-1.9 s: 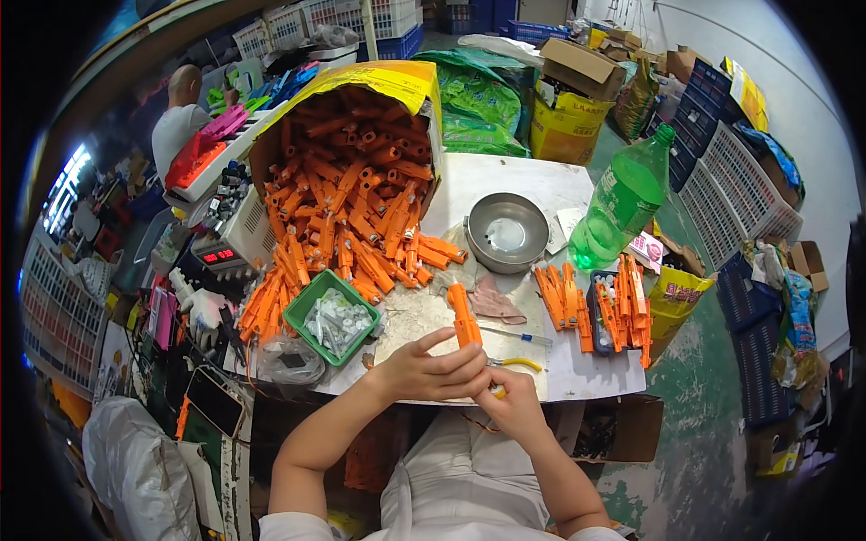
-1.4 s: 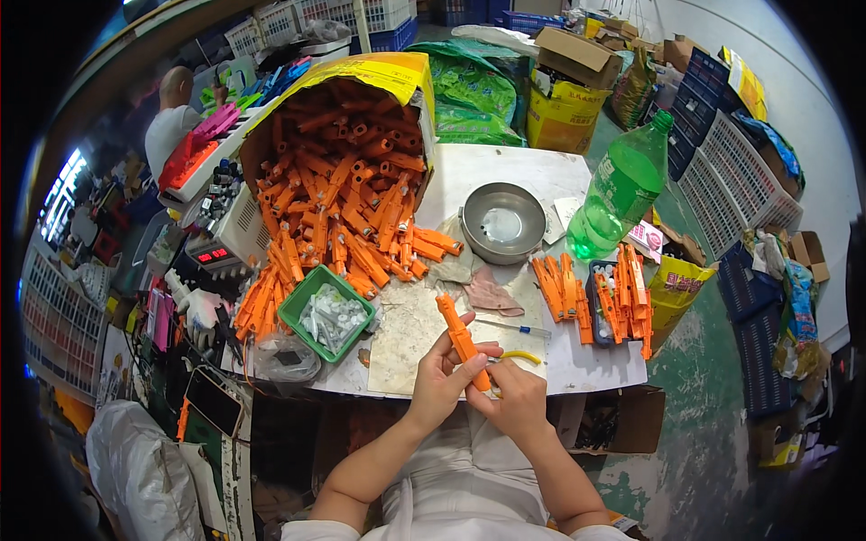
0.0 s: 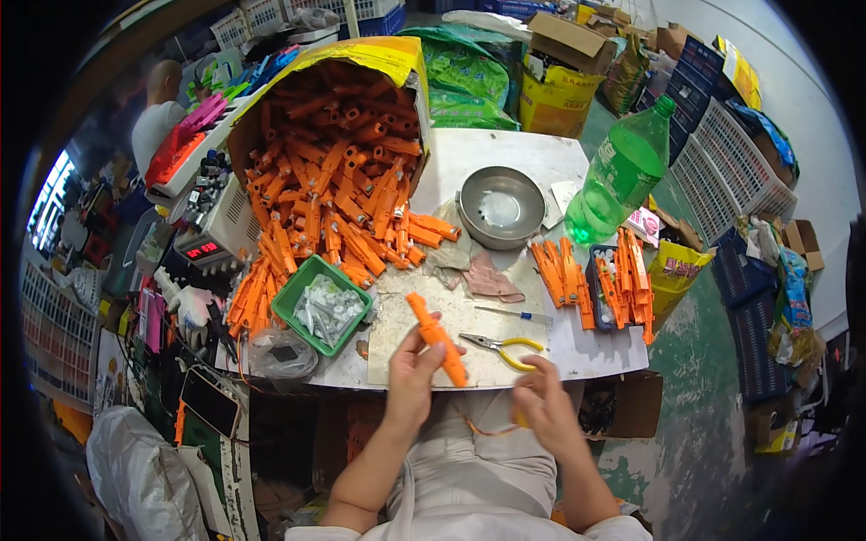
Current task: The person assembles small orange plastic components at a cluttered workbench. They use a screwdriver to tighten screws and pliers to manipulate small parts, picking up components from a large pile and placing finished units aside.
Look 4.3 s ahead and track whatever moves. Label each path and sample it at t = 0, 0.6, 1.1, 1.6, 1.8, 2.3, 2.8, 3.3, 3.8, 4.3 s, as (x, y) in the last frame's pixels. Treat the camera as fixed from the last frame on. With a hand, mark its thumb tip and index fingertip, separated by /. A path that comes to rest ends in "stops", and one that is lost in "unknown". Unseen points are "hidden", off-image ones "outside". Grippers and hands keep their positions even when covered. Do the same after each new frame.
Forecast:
orange plastic toy barrel assembly: (437, 339) (448, 379) (449, 386) (456, 396) (459, 392) (460, 389) (458, 397) (456, 386) (459, 388) (484, 375)
small blue and clear screwdriver: (517, 314) (530, 310) (497, 360) (503, 374) (509, 375) (507, 396) (500, 408) (498, 417) (509, 418) hidden
left hand: (441, 344)/(437, 315) (457, 384)/(460, 357) (457, 397)/(458, 362) (465, 413)/(471, 378) (467, 405)/(470, 372) (467, 406)/(468, 367) (465, 413)/(468, 378) (463, 399)/(464, 366) (467, 400)/(475, 372) (472, 393)/(466, 349)
right hand: (513, 395)/(514, 384) (534, 316)/(537, 305) (516, 370)/(514, 359) (516, 384)/(511, 380) (523, 388)/(519, 383) (523, 394)/(514, 410) (514, 422)/(512, 411) (513, 424)/(506, 426) (533, 432)/(531, 421) (522, 331)/(511, 335)

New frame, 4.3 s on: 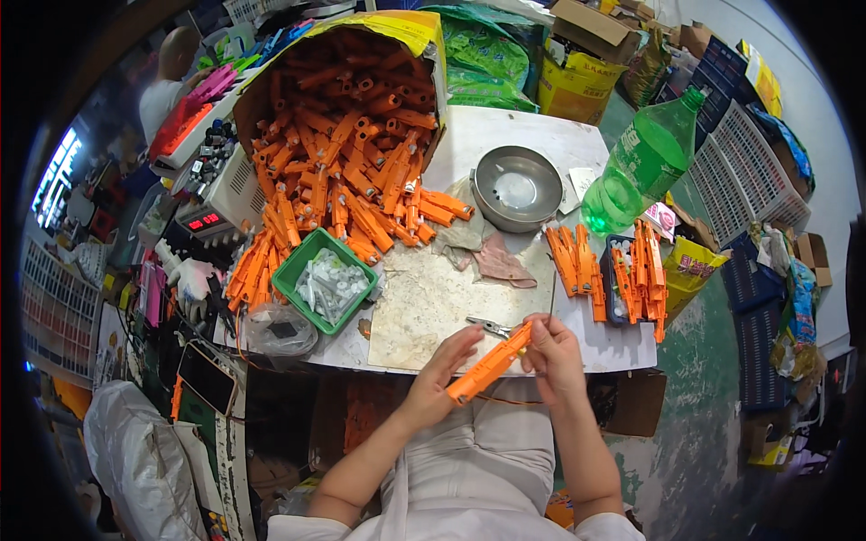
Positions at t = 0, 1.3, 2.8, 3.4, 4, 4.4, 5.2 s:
orange plastic toy barrel assembly: (492, 362) (449, 335) (455, 341) (445, 333) (448, 342) (451, 333) (454, 333)
small blue and clear screwdriver: hidden (504, 343) (507, 367) (503, 345) (496, 353) (499, 350) (491, 368)
left hand: (479, 380)/(475, 334) (454, 345)/(455, 313) (449, 359)/(461, 327) (450, 333)/(456, 311) (455, 355)/(453, 311) (456, 340)/(453, 305) (460, 339)/(460, 314)
right hand: (535, 319)/(523, 322) (525, 361)/(515, 342) (515, 381)/(512, 363) (516, 362)/(509, 344) (510, 363)/(497, 356) (508, 367)/(499, 349) (511, 387)/(496, 366)

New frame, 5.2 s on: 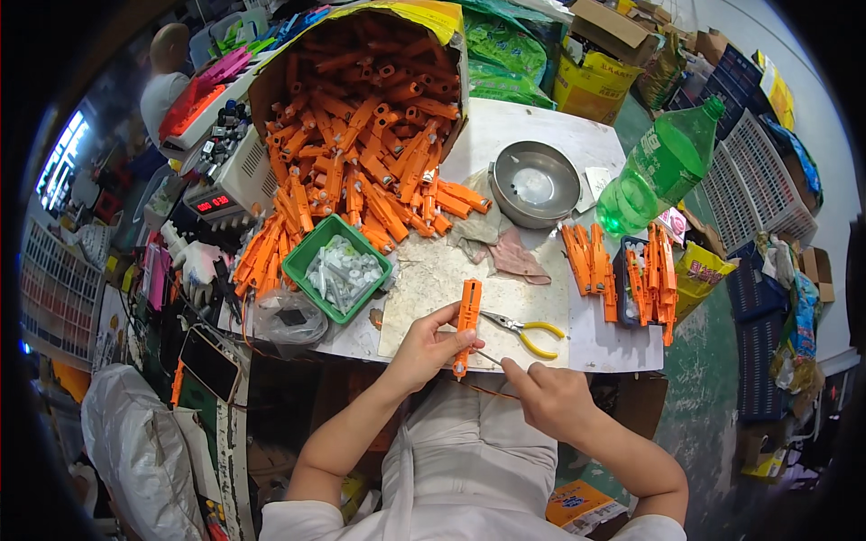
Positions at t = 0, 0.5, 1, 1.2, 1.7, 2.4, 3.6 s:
orange plastic toy barrel assembly: (467, 327) (464, 316) (459, 313) (454, 297) (453, 320) (442, 328) (457, 339)
small blue and clear screwdriver: (502, 364) (507, 363) (502, 360) (532, 300) (561, 295) stops
left hand: (473, 333)/(472, 308) (470, 324)/(472, 301) (466, 319)/(465, 296) (458, 304)/(456, 280) (410, 326)/(366, 292) (539, 495)/(603, 520) (443, 362)/(443, 338)
right hand: (521, 384)/(508, 362) (518, 372)/(511, 363) (528, 382)/(509, 358) (545, 320)/(542, 297) (468, 337)/(467, 314) (463, 326)/(467, 305) (471, 357)/(473, 332)

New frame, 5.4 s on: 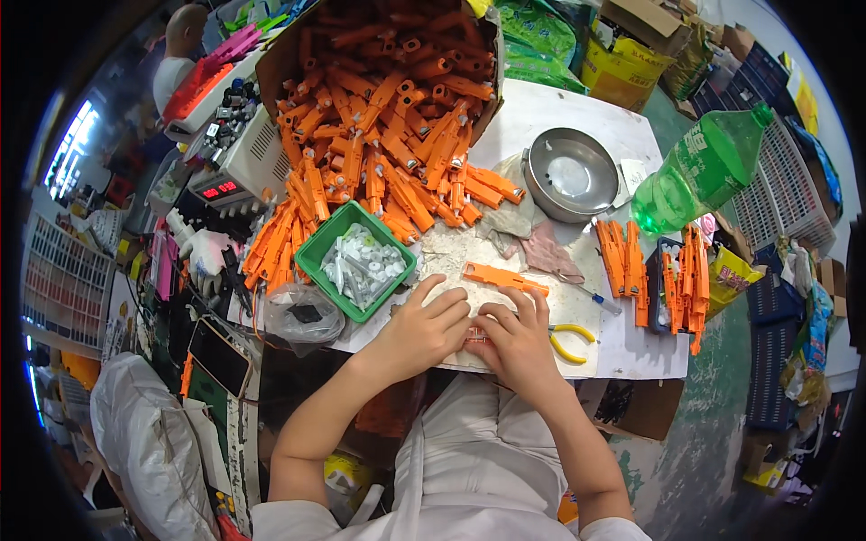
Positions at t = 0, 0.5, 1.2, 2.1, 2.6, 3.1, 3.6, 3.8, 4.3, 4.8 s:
orange plastic toy barrel assembly: (474, 334) (526, 339) (484, 336) stops
left hand: (463, 336)/(463, 323) (523, 378)/(531, 369) (678, 293)/(680, 271) (374, 260)/(368, 251) (397, 273)/(390, 260) (361, 254)/(355, 244) (374, 247)/(373, 241) (374, 247)/(372, 245) (373, 244)/(370, 244) (442, 332)/(448, 333)
right hand: (472, 349)/(479, 322) (535, 382)/(538, 369) (662, 397)/(661, 396) (575, 379)/(574, 380) (569, 384)/(570, 383) (566, 386)/(567, 386) (558, 387)/(558, 386) stops

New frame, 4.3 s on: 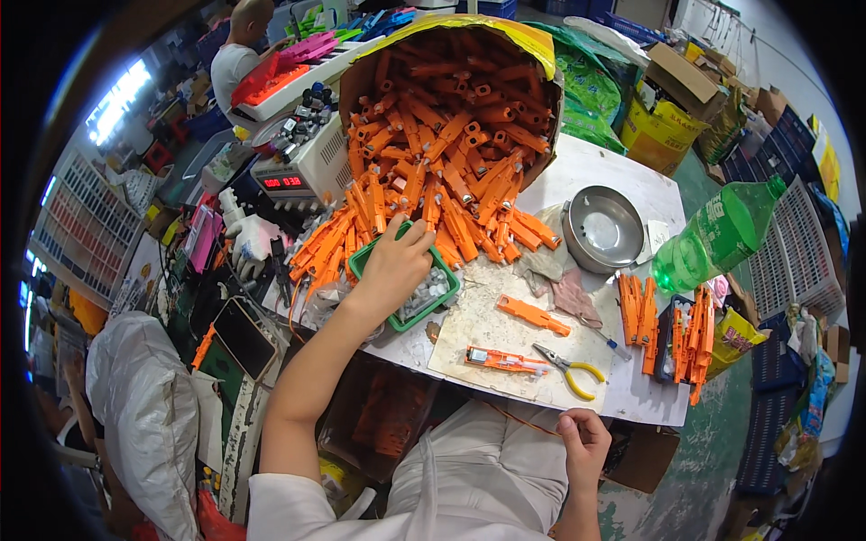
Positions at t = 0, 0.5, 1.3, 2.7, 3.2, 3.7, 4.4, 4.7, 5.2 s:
orange plastic shell half: (533, 315) (533, 315) (533, 315) (533, 315) (533, 315) (526, 313) (501, 359) hidden hidden
left hand: (418, 265)/(414, 264) (474, 351)/(480, 351) (507, 432)/(515, 431) (485, 394)/(486, 375) (486, 395)/(488, 367) (485, 395)/(491, 364) (473, 372)/(472, 339) (478, 366)/(480, 348) (478, 368)/(480, 351)
right hand: (562, 418)/(562, 418) (564, 418)/(561, 416) (531, 421)/(525, 421) (516, 381)/(521, 375) (500, 357)/(503, 351) (527, 334)/(532, 317) (514, 377)/(516, 353) (513, 377)/(515, 354) (529, 381)/(535, 359)

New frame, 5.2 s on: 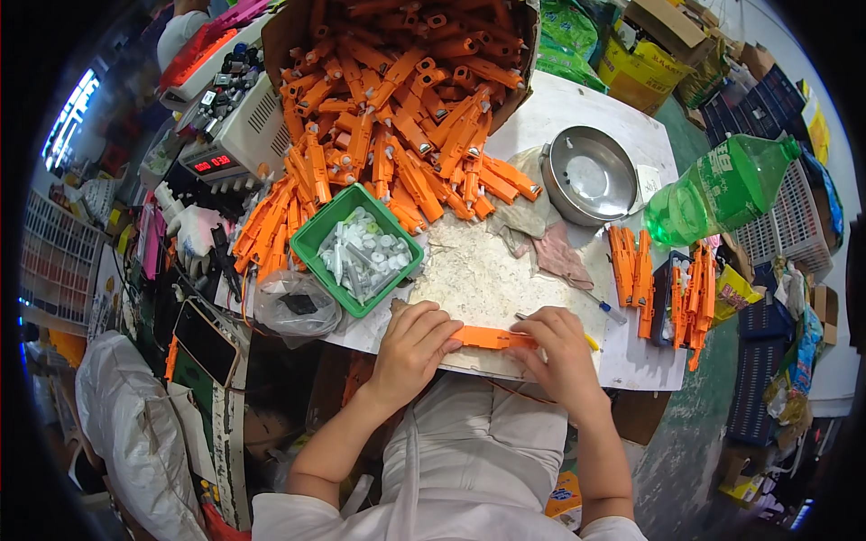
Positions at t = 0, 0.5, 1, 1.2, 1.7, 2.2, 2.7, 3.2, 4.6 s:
orange plastic toy barrel assembly: (490, 338) (489, 340) (473, 338) (475, 336) (509, 365) (547, 414) (512, 386) (516, 386) (603, 246)
yellow test connector with thin wire: (539, 399) (539, 399) (539, 399) (539, 399) (539, 399) (539, 399) (539, 399) (548, 389) (610, 314)
left hand: (456, 345)/(456, 325) (457, 349)/(460, 328) (455, 348)/(458, 328) (455, 344)/(457, 325) (471, 371)/(462, 350) (517, 435)/(514, 406) (500, 398)/(519, 396) (499, 396)/(519, 395) (492, 301)/(489, 281)
right hand: (515, 354)/(520, 331) (519, 345)/(535, 335) (479, 351)/(504, 330) (482, 348)/(503, 327) (542, 367)/(542, 346) (593, 394)/(568, 383) (602, 383)/(588, 385) (571, 363)/(567, 360) (580, 285)/(593, 297)

